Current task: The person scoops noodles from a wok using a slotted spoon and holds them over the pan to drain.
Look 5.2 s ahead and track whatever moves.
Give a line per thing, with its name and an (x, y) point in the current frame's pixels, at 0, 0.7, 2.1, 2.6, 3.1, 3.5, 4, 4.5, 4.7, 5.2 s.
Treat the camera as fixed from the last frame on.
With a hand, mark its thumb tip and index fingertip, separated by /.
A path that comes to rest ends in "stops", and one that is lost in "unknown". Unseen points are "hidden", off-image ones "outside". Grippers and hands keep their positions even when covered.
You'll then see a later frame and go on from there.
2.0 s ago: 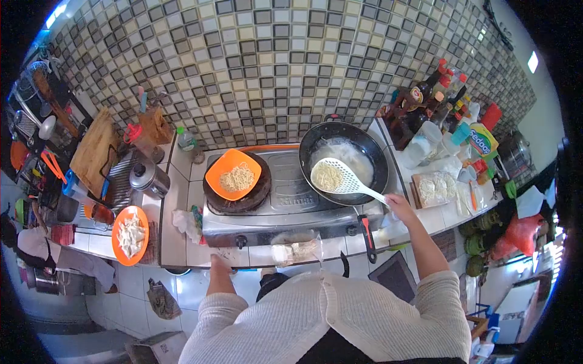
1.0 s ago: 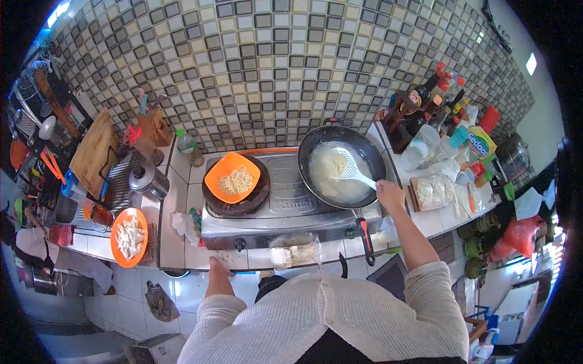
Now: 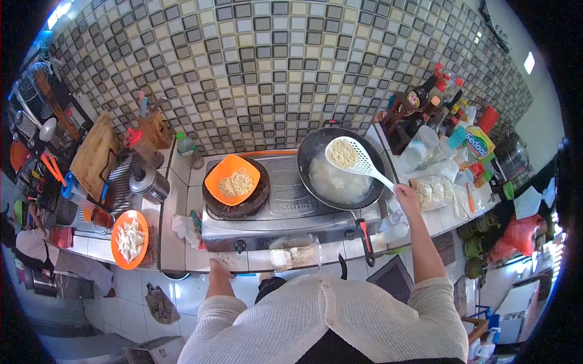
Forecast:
white slotted spoon: (363, 164) (384, 181) (343, 179) (337, 171) (353, 151) (375, 142) (387, 133) (359, 152) (352, 163) (339, 184)
scoop of cooked noodles: (342, 153) (365, 171) (328, 169) (317, 161) (333, 137) (355, 125) (368, 108) (344, 126) (341, 140) (331, 163)
left hand: (215, 259)/(225, 258) (212, 252)/(225, 255) (216, 254)/(226, 252) (214, 256)/(226, 256) (214, 257)/(226, 256) (213, 257)/(225, 256) (212, 259)/(222, 262) (202, 243)/(212, 247) stops
right hand: (395, 189)/(394, 189) (412, 204)/(412, 204) (368, 193)/(368, 193) (364, 193)/(364, 194) (380, 182)/(377, 185) (400, 178)/(395, 181) (406, 180)/(402, 180) (368, 199)/(365, 201) (359, 207)/(355, 209) (340, 221)/(342, 225)

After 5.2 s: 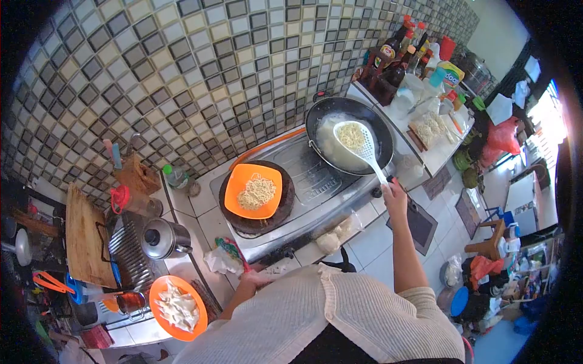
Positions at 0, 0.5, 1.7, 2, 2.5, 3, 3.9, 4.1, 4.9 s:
white slotted spoon: (366, 153) (354, 157) (364, 158) (362, 155) (380, 147) (388, 159) (354, 161) (353, 159) (377, 140)
scoop of cooked noodles: (351, 136) (338, 142) (348, 143) (347, 137) (365, 125) (374, 148) (335, 148) (335, 145) (361, 122)
left hand: (252, 268)/(261, 268) (265, 257)/(268, 262) (323, 116)/(321, 117) (353, 108)/(352, 98) (333, 108)/(325, 105) (279, 234)/(277, 226) (253, 216)/(256, 211) (249, 217)/(252, 211) (242, 215)/(245, 210)
right hand: (383, 186)/(383, 189) (371, 188)/(375, 186) (379, 191)/(382, 190) (378, 191)/(381, 189) (394, 188)/(393, 187) (404, 188)/(407, 186) (375, 187)/(377, 184) (376, 190)/(375, 189) (398, 177)/(395, 178)

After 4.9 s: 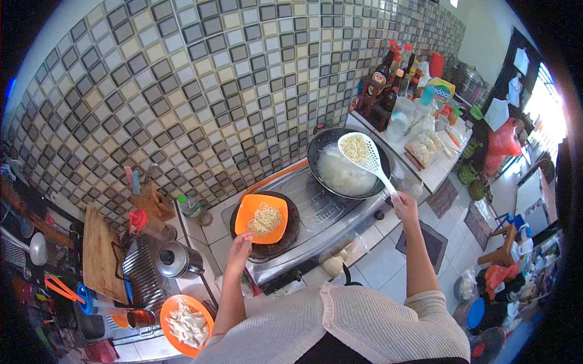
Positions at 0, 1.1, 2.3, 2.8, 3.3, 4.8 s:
white slotted spoon: (372, 164) (356, 181) (373, 167) (364, 181) (350, 179) (347, 177)
scoop of cooked noodles: (355, 149) (339, 172) (356, 156) (350, 172) (331, 170) (330, 168)
left hand: (251, 238)/(253, 234) (246, 239)/(249, 235) (271, 257)/(279, 259) (265, 252)/(272, 255) (262, 253)/(270, 256) (260, 255)/(267, 255)
right hand: (394, 196)/(391, 197) (382, 199)/(383, 194) (395, 193)/(394, 195) (388, 201)/(391, 196) (376, 202)/(377, 198) (370, 198)/(371, 194)

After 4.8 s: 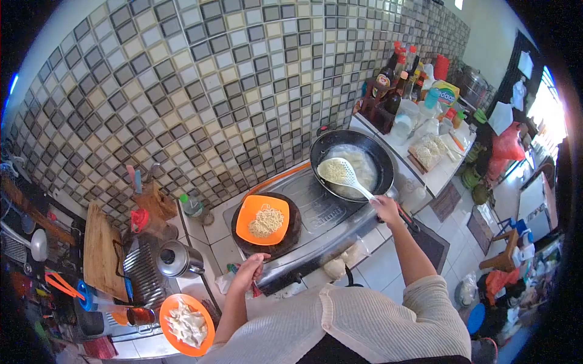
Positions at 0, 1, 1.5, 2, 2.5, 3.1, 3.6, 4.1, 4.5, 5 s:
white slotted spoon: (350, 179) (373, 143) (382, 136) (384, 134) (382, 145) (376, 157) (371, 161) (368, 170) (371, 166) (368, 180)
scoop of cooked noodles: (332, 170) (354, 126) (363, 120) (364, 119) (368, 122) (364, 137) (360, 141) (356, 152) (363, 143) (359, 167)
left hand: (260, 257)/(268, 257) (275, 271)/(280, 276) (274, 272)/(277, 280) stops
right hand: (372, 201)/(373, 197) (396, 181)/(392, 182) (405, 177)/(402, 176) (409, 174)/(406, 175) (395, 188)/(392, 187) (386, 196)/(384, 196) (380, 201)/(379, 199) (378, 203)/(376, 205) (378, 203)/(377, 202) (376, 211)/(374, 215)

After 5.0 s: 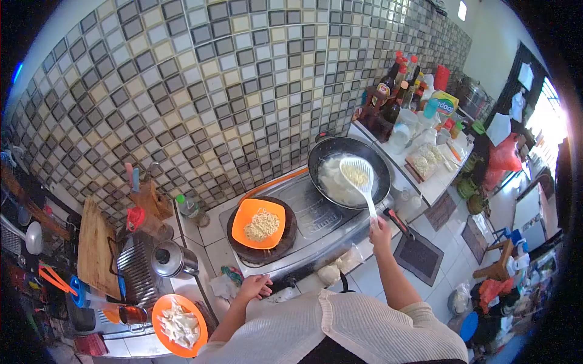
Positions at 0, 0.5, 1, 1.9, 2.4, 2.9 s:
white slotted spoon: (365, 187) (368, 179) (364, 192) (377, 165) (378, 159) (379, 167)
scoop of cooked noodles: (356, 175) (360, 160) (356, 179) (369, 144) (377, 127) (371, 146)
right hand: (372, 218)/(370, 222) (374, 214)/(371, 218) (370, 222)/(367, 226) (382, 208)/(379, 211) (385, 203)/(382, 206) (383, 211)/(380, 213)

